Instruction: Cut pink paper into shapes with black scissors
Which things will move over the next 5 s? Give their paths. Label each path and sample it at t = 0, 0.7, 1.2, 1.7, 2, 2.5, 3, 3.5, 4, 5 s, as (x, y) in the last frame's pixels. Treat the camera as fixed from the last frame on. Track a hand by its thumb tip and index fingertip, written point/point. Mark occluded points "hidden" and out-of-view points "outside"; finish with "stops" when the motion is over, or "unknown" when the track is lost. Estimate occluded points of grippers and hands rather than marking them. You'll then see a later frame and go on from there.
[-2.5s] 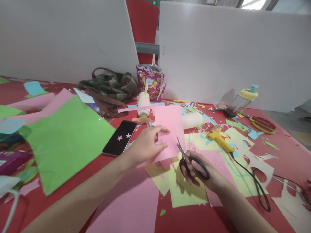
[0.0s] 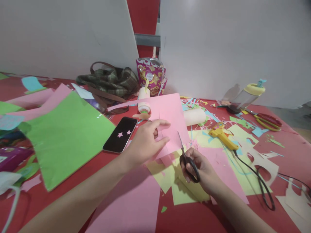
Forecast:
pink paper sheet with cut-out edge: (171, 124) (171, 124) (169, 125) (171, 132) (174, 136) stops
left hand: (168, 138)/(170, 125) (168, 138)/(171, 126) (167, 139)/(169, 127) (169, 144)/(172, 132) (172, 147)/(175, 135) (173, 149)/(178, 137) (174, 149)/(177, 137) (175, 148)/(178, 137) (176, 148)/(177, 136) (174, 149)/(177, 132)
right hand: (186, 163)/(190, 162) (191, 164)/(190, 160) (196, 161)/(191, 162) (193, 160)/(190, 163) (196, 162)/(188, 161) (195, 161)/(188, 158) (193, 160)/(187, 161) (193, 160)/(188, 161) (191, 160)/(190, 159) (190, 162)/(191, 161)

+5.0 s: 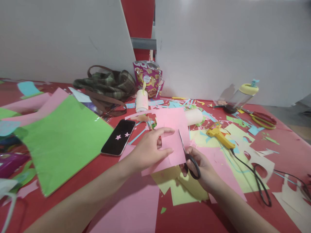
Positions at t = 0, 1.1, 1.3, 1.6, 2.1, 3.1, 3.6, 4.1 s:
pink paper sheet with cut-out edge: (173, 138) (173, 139) (174, 141) (175, 145) stops
left hand: (171, 149)/(174, 133) (172, 149)/(175, 133) (174, 151)/(176, 135) (175, 156)/(179, 139) (178, 159)/(181, 140) (177, 158)/(181, 137) stops
right hand: (187, 162)/(188, 161) (193, 161)/(189, 158) (194, 159)/(188, 157) (193, 159)/(188, 155) (193, 159)/(187, 155) (188, 156)/(188, 156) stops

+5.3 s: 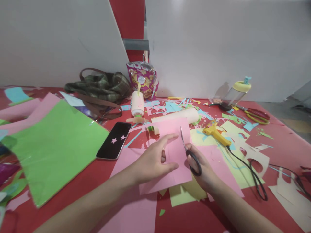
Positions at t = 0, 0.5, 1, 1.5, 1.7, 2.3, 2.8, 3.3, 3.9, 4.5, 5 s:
black scissors: (187, 151) (186, 152) (185, 152) (187, 152) (187, 153) (185, 152) (184, 153) (182, 155) (182, 158) (185, 154) (181, 152)
pink paper sheet with cut-out edge: (174, 152) (174, 152) (173, 152) (171, 156) (170, 158) (169, 158) (165, 158) (161, 159) (153, 162) (155, 162) (154, 159)
left hand: (177, 165)/(178, 137) (177, 164)/(177, 137) (175, 164)/(177, 137) (171, 171)/(177, 139) (169, 173)/(176, 139) (167, 172)/(176, 139) (164, 173)/(175, 140) (158, 175)/(172, 140) (151, 177)/(169, 143) (156, 177)/(171, 143) (155, 172)/(170, 142)
right hand: (186, 154)/(186, 153) (186, 155)/(187, 155) (185, 156)/(188, 157) (192, 158)/(187, 158) (192, 159)/(185, 158) (190, 158)/(185, 159) (189, 160)/(186, 160) (187, 161)/(186, 162) (188, 164)/(186, 165) (202, 153)/(188, 164) (190, 152)/(184, 161)

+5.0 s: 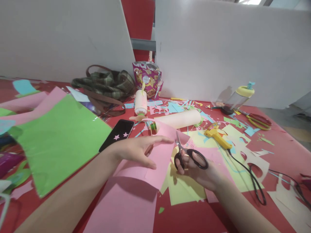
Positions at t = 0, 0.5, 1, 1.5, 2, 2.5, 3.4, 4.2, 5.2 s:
black scissors: (184, 151) (184, 157) (184, 157) (183, 158) (183, 158) (184, 159) stops
pink paper sheet with cut-out edge: (157, 157) (154, 164) (154, 166) (153, 166) (152, 166) (151, 166) (149, 167) (149, 166) (153, 174)
left hand: (157, 169)/(172, 141) (152, 178)/(174, 149) (151, 180)/(175, 150) stops
right hand: (192, 152)/(185, 161) (195, 162)/(182, 160) (197, 163)/(186, 163) (196, 163)/(182, 162) (195, 164)/(183, 163) (195, 165)/(186, 164) stops

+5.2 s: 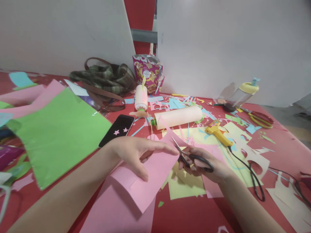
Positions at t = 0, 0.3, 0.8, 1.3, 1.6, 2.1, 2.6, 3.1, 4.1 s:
black scissors: (187, 156) (187, 158) (186, 159) (185, 153) (188, 154) (188, 156) (212, 135) (199, 145) (202, 147)
pink paper sheet with cut-out edge: (153, 170) (153, 173) (152, 173) (153, 173) (157, 180) (166, 182) (184, 142) (169, 146) (170, 143)
left hand: (148, 185)/(179, 154) (148, 189)/(180, 159) (147, 189)/(181, 160) (153, 188)/(181, 159) (158, 191)/(183, 168) (162, 188)/(181, 181) (197, 209)/(198, 205) (181, 150)/(186, 173) (181, 149)/(179, 172)
right hand: (195, 163)/(184, 160) (194, 165)/(183, 164) (192, 166)/(185, 162) (191, 160)/(185, 156) (184, 161)/(184, 149) (181, 164)/(184, 151) (201, 142)/(207, 138) (189, 151)/(197, 140) (190, 151)/(198, 142)

